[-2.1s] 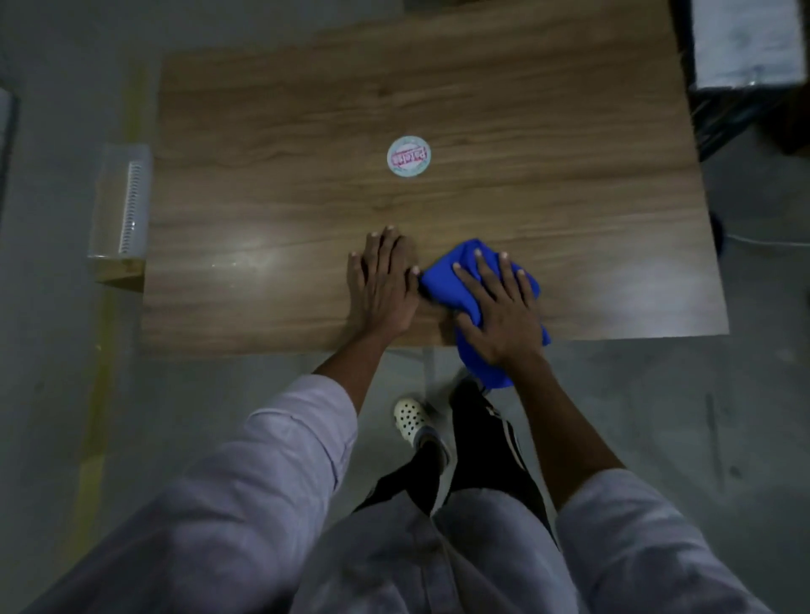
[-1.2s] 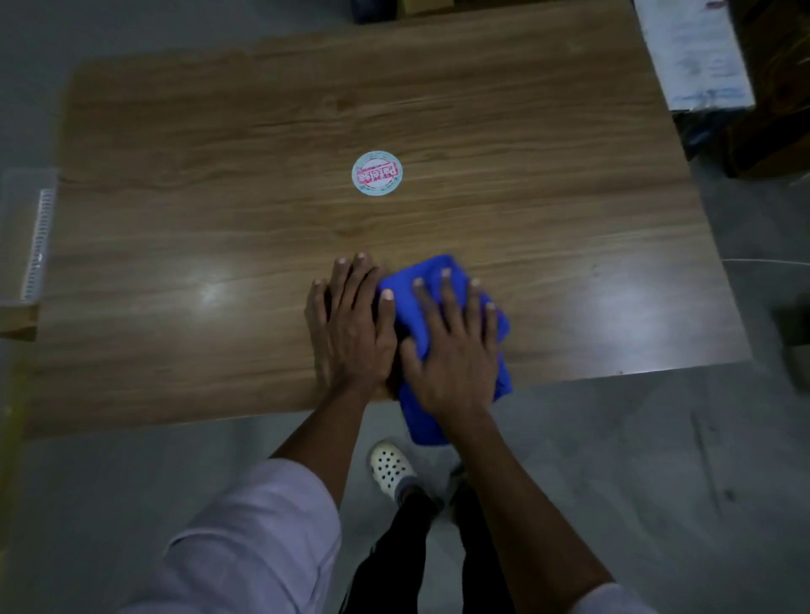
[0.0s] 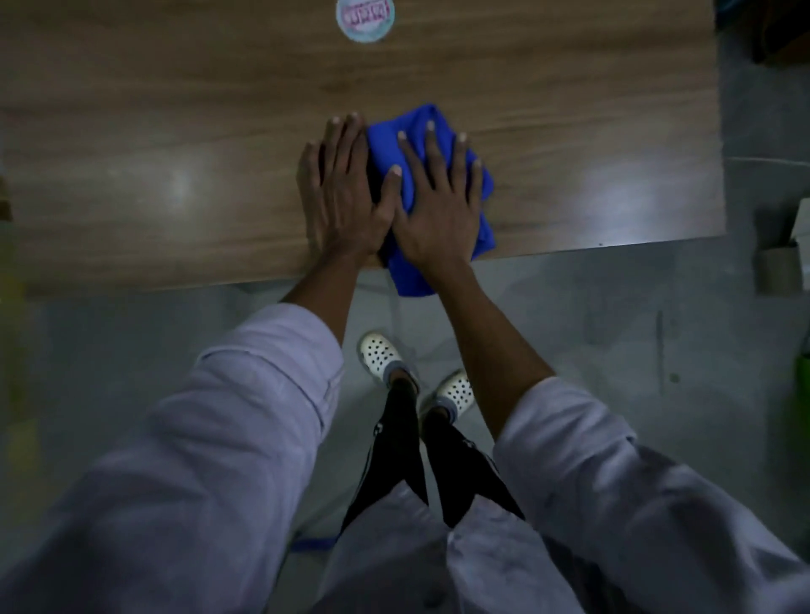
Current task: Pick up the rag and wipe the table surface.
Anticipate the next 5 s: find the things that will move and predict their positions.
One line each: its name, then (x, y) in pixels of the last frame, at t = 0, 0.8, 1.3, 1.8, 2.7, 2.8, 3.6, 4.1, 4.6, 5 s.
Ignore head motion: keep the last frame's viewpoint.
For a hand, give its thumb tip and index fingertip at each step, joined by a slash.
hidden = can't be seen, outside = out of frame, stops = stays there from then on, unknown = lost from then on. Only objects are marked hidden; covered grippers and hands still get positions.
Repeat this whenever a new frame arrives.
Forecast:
blue rag: (428, 192) (512, 192) (474, 103) (466, 49) outside outside outside outside outside outside
left hand: (387, 165)/(357, 126) (410, 188)/(368, 131) (397, 116)/(354, 90) (413, 18)/outside outside outside outside outside outside outside
right hand: (396, 182)/(415, 138) (482, 189)/(509, 137) (444, 113)/(446, 55) (435, 58)/(430, 5) outside outside outside outside outside outside

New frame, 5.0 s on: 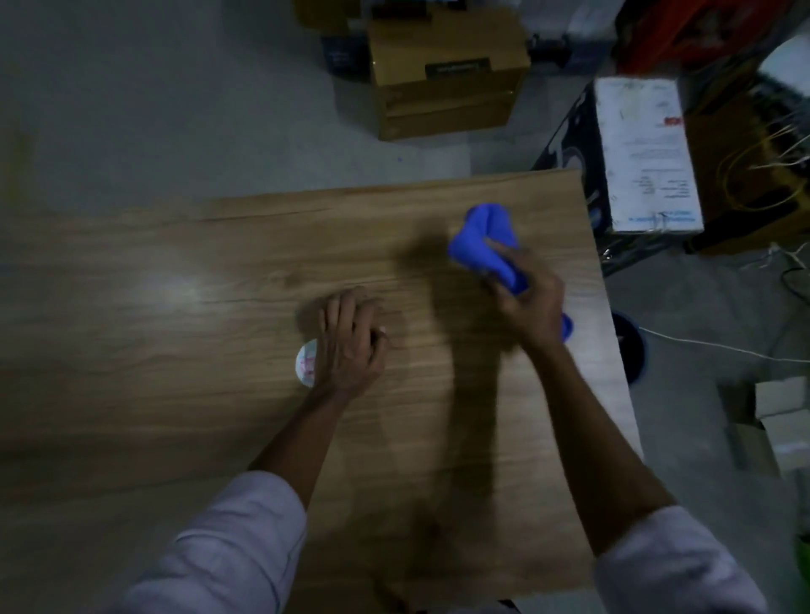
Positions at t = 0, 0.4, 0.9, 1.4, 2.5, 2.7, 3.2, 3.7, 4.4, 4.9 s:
blue rag: (499, 257) (505, 216) (484, 218) (467, 235) (472, 340) (469, 334) (495, 380) (491, 537) outside (578, 603)
left hand: (379, 331)/(377, 306) (440, 292)/(449, 227) (469, 251)/(477, 207) (435, 272)/(451, 224) (455, 355)/(452, 337) (425, 374)/(442, 334) (433, 417)/(449, 369) (437, 535)/(447, 512) outside (366, 597)/(371, 570)
right hand: (486, 275)/(492, 242) (460, 234)/(509, 195) (487, 276)/(486, 232) (475, 276)/(471, 224) (501, 354)/(484, 317) (487, 380)/(468, 340) (518, 439)/(505, 394) (534, 606)/(517, 535) outside outside/(537, 602)

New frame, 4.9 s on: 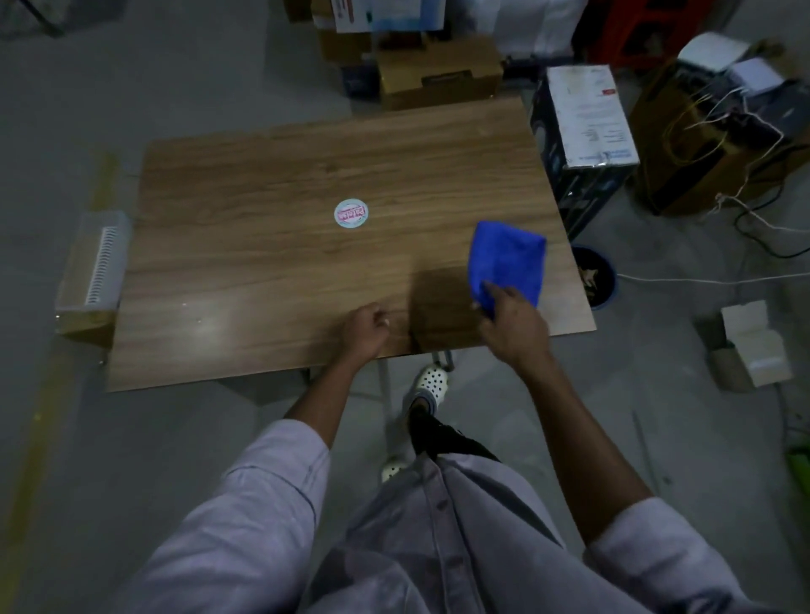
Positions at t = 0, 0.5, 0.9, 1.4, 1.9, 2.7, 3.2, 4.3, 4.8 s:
blue rag: (506, 263) (444, 274) (414, 319) (370, 290) (391, 214) (385, 222) (355, 185) (368, 162) (367, 137)
left hand: (384, 323)/(387, 316) (341, 274)/(335, 260) (331, 272)/(324, 257) (338, 261)/(323, 247) (345, 218)/(331, 200) (337, 221)/(326, 198) (336, 221)/(326, 199) (340, 176)/(327, 169) (341, 179)/(328, 169)
right hand: (477, 303)/(487, 284) (411, 267)/(434, 244) (386, 329)/(396, 297) (342, 293)/(351, 263) (361, 208)/(379, 185) (360, 226)/(369, 200) (332, 187)/(338, 163) (345, 167)/(343, 145) (344, 137)/(346, 123)

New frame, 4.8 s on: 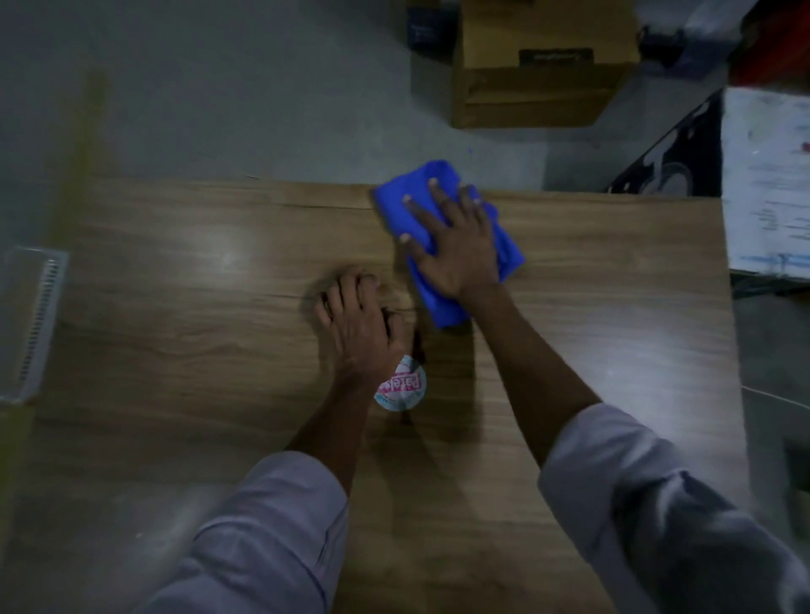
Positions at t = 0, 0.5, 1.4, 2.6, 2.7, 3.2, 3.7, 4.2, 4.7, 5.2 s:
blue rag: (445, 241) (509, 232) (504, 213) (480, 411) (489, 373) (456, 584) outside outside outside outside
left hand: (391, 315)/(372, 289) (389, 315)/(374, 290) (462, 250)/(466, 202) (429, 463)/(446, 395) (426, 435)/(441, 374) outside/(420, 574) outside/(410, 609) outside outside outside/(361, 575)
right hand: (407, 239)/(413, 204) (480, 221)/(481, 199) (486, 257)/(497, 216) (523, 481)/(525, 414) (516, 448)/(507, 382) outside/(476, 590) outside outside outside outside

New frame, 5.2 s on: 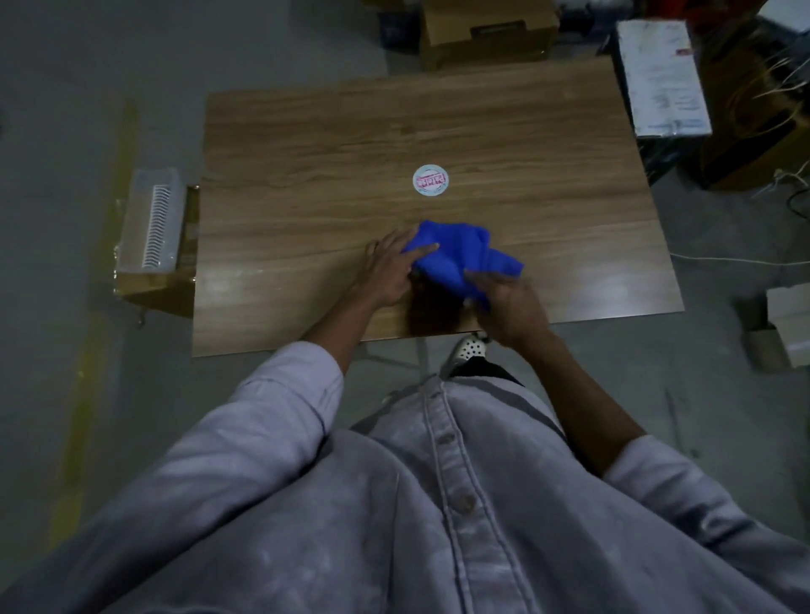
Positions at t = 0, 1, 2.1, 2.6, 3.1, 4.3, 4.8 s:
blue rag: (461, 260) (424, 287) (422, 192) (423, 147) (416, 124) (434, 133) (451, 166)
left hand: (409, 272)/(432, 240) (389, 250)/(381, 230) (384, 164)/(369, 155) (384, 119)/(373, 114) (383, 113)/(362, 105) (379, 116)/(363, 105) (382, 123)/(373, 116)
right hand: (472, 304)/(468, 273) (382, 294)/(392, 267) (385, 198)/(390, 173) (389, 152)/(393, 133) (385, 124)/(390, 102) (404, 143)/(405, 120) (421, 172)/(426, 149)

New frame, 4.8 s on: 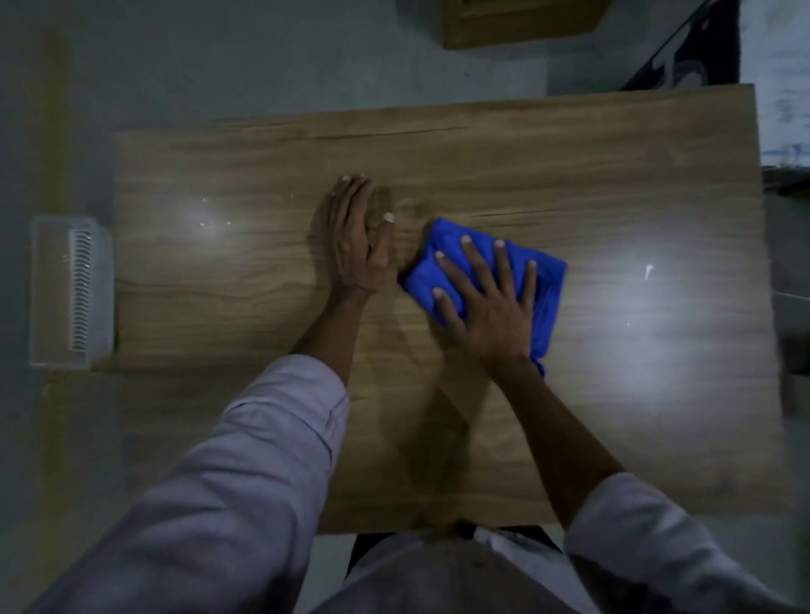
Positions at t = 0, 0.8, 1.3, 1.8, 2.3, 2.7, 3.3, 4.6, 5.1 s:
blue rag: (487, 289) (451, 346) (460, 439) (502, 555) (473, 500) (515, 229) (519, 210) (485, 302) (472, 321)
left hand: (384, 213)/(370, 188) (393, 394)/(361, 346) (400, 516)/(361, 451) (434, 590)/(420, 515) (412, 499)/(441, 451) (449, 257)/(468, 198) (452, 217)/(503, 178) (441, 359)/(442, 319) (414, 374)/(431, 319)
right hand: (441, 294)/(450, 253) (404, 350)/(421, 308) (399, 457)/(422, 399) (485, 577)/(456, 524) (519, 530)/(498, 484) (567, 250)/(541, 206) (458, 254)/(498, 217) (483, 371)/(473, 327) (474, 384)/(467, 331)

